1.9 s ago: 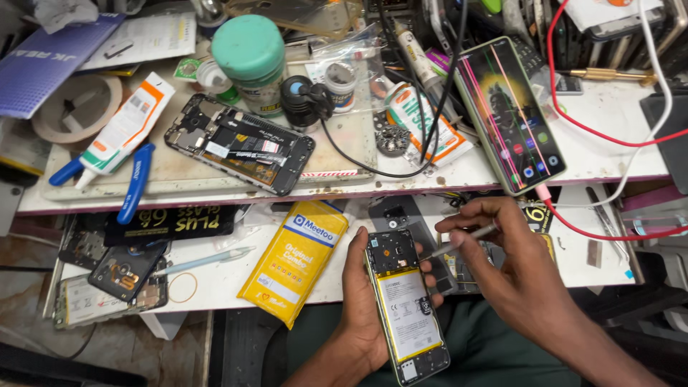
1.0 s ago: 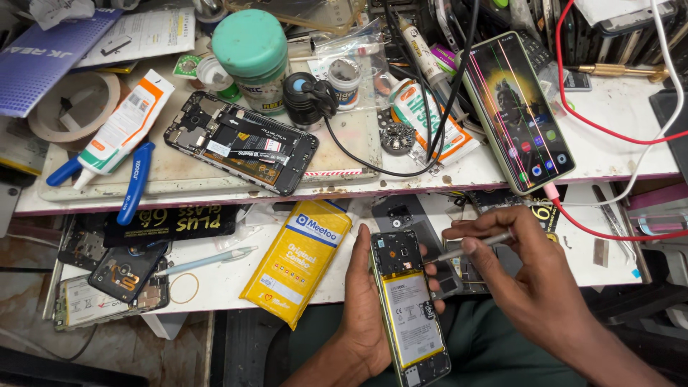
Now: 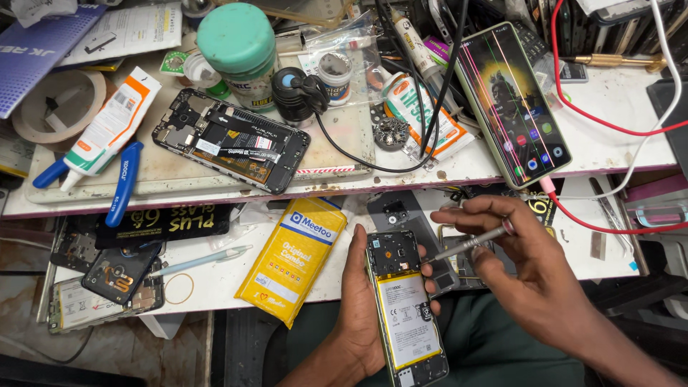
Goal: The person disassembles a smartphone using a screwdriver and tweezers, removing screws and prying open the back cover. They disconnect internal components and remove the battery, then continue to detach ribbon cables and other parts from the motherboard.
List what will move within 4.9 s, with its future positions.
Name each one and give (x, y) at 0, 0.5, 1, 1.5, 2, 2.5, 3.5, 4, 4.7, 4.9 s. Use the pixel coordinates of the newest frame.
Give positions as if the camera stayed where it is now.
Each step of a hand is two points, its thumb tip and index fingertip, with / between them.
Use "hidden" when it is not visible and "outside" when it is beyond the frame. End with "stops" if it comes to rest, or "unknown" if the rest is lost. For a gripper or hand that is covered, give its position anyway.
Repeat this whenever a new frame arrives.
silver precision screwdriver: (469, 244) (470, 246) (469, 248) (471, 243) (464, 245) (496, 240) (491, 247) (485, 250) (482, 240) (482, 237)
left hand: (354, 225)/(419, 252) (356, 225)/(421, 253) (351, 225)/(417, 252) (349, 227)/(416, 246) (362, 227)/(426, 247) (364, 219)/(422, 272) (370, 222)/(438, 273) (375, 226)/(432, 245) (375, 228)/(438, 261) (376, 225)/(443, 275)
right hand: (476, 253)/(466, 209) (481, 247)/(470, 213) (471, 254)/(470, 223) (475, 250)/(479, 221) (467, 254)/(466, 224) (497, 241)/(511, 222) (488, 245)/(506, 232) (476, 262)/(477, 247) (487, 249)/(485, 208) (491, 250)/(482, 211)

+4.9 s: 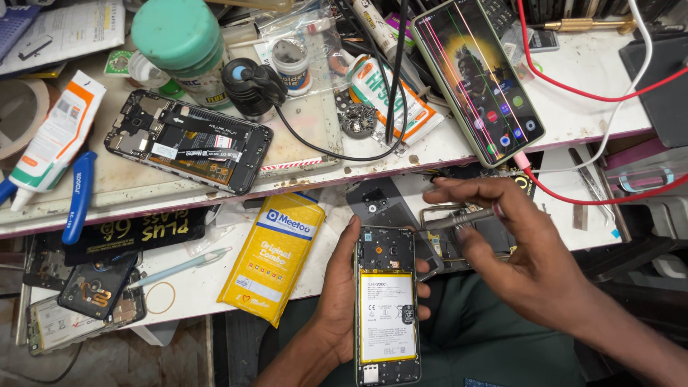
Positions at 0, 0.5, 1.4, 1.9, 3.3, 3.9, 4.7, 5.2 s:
silver precision screwdriver: (454, 220) (464, 215) (455, 226) (472, 219) (468, 253) (464, 253) (466, 240) (452, 233)
left hand: (349, 218)/(423, 262) (346, 218)/(412, 248) (342, 217)/(421, 240) (334, 209)/(407, 248) (354, 214)/(435, 252) (357, 225)/(428, 254) (357, 223)/(436, 262) (357, 225)/(439, 272)
right hand: (465, 233)/(452, 193) (464, 218)/(465, 192) (447, 233)/(446, 206) (470, 222)/(480, 200) (462, 254)/(476, 240) (455, 250)/(474, 247) (460, 240)/(470, 234) (458, 250)/(456, 218)

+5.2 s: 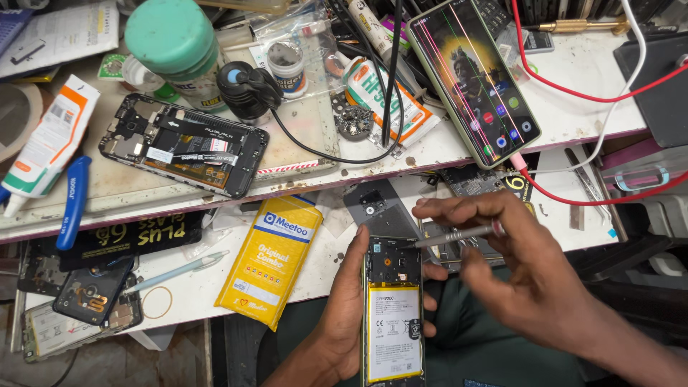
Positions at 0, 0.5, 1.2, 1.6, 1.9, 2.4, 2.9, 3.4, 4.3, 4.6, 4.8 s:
open smartphone with yellow-edged battery: (392, 319) (392, 320) (390, 318) (385, 312) (380, 308) (381, 309) (380, 308) (386, 310) stops
silver precision screwdriver: (451, 236) (452, 236) (452, 235) (465, 226) (446, 230) (442, 234) (455, 233) (447, 277) (440, 279) (444, 263) (443, 261)
left hand: (356, 228)/(439, 275) (355, 229)/(440, 277) (351, 229)/(432, 273) (334, 224)/(422, 257) (323, 222)/(416, 243) (335, 223)/(412, 243) (331, 222)/(401, 235) (337, 222)/(415, 234) (336, 227)/(408, 245) (340, 226)/(419, 254) (342, 226)/(418, 253)
right hand: (457, 254)/(456, 221) (462, 246)/(452, 212) (455, 246)/(456, 213) (465, 239)/(467, 203) (453, 239)/(454, 209) (442, 244)/(443, 215) (460, 239)/(469, 213) (444, 281)/(455, 257) (433, 298)/(424, 282) (445, 278)/(438, 238) (455, 275)/(437, 234)

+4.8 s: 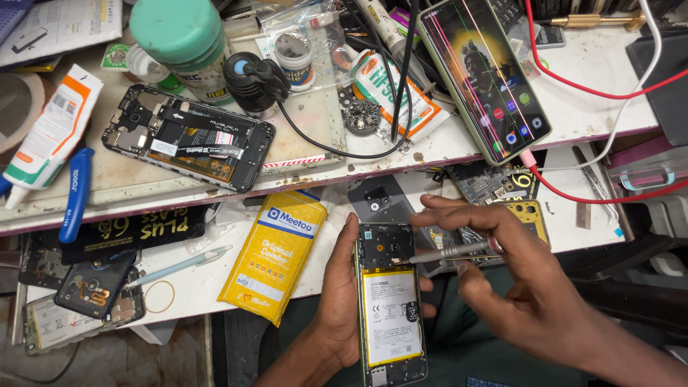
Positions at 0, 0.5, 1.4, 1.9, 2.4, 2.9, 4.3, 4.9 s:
silver precision screwdriver: (447, 253) (450, 251) (456, 222) (448, 226) (463, 221) (454, 261) (450, 246) (450, 257)
left hand: (345, 219)/(421, 246) (346, 219)/(421, 246) (331, 216)/(400, 218) (341, 215)/(420, 236) (340, 214)/(420, 241) (344, 217)/(420, 227) (354, 222)/(435, 260) (352, 223)/(424, 244)
right hand: (459, 267)/(441, 226) (463, 267)/(450, 228) (460, 228)/(468, 203) (452, 237)/(454, 208) (466, 223)/(479, 203) (449, 266)/(462, 241) (457, 256)/(453, 219) (451, 265)/(463, 240)

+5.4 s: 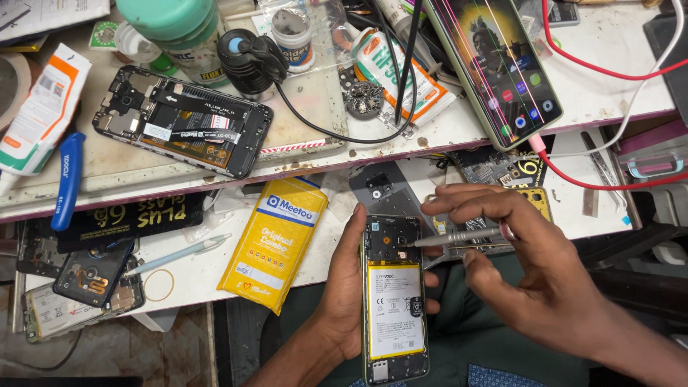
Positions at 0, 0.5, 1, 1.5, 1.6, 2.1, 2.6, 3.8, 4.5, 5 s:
open smartphone with yellow-edged battery: (394, 300) (392, 297) (391, 295) (388, 291) (390, 292) (389, 291) (388, 292) (404, 307) (411, 314) (409, 313)
silver precision screwdriver: (456, 236) (462, 237) (462, 240) (457, 215) (455, 216) (458, 213) (456, 215) (469, 239) (475, 229) (475, 225)
left hand: (351, 210)/(430, 240) (344, 207)/(417, 223) (343, 206)/(421, 234) (338, 200)/(427, 226) (340, 202)/(424, 227) (342, 204)/(422, 227) (343, 206)/(417, 226) (367, 220)/(438, 239) (381, 221)/(462, 268) (381, 219)/(459, 260)
right hand: (468, 254)/(458, 221) (461, 246)/(465, 218) (460, 251)/(465, 220) (461, 223)/(465, 198) (458, 225)/(461, 198) (462, 220)/(465, 193) (457, 224)/(459, 195) (462, 250)/(485, 222) (463, 243)/(475, 201) (476, 235)/(478, 195)

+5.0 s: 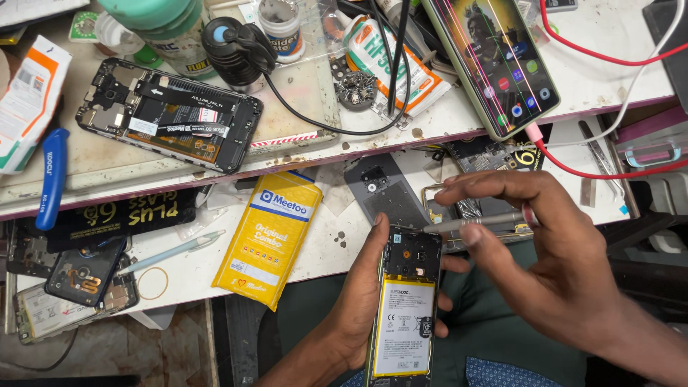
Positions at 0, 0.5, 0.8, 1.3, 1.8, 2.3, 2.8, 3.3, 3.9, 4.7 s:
open smartphone with yellow-edged battery: (405, 313) (400, 310) (391, 297) (388, 290) (387, 291) (396, 301) (406, 313) (407, 315) (409, 317) (413, 321)
silver precision screwdriver: (473, 221) (476, 224) (480, 212) (452, 212) (466, 202) (467, 243) (469, 248) (463, 230) (469, 233) (480, 252)
left hand: (375, 215)/(456, 256) (370, 208)/(456, 257) (336, 205)/(429, 228) (334, 202)/(422, 221) (335, 202)/(421, 221) (359, 210)/(435, 236) (371, 222)/(442, 240) (373, 219)/(455, 247) (379, 219)/(457, 248) (386, 223)/(466, 255)
right hand: (474, 232)/(476, 189) (472, 230)/(481, 196) (481, 215)/(496, 185) (453, 221)/(455, 192) (471, 207)/(480, 180) (463, 247)/(480, 224) (448, 255)/(481, 232) (471, 242)/(461, 203) (465, 249)/(468, 205) (465, 246)/(494, 239)

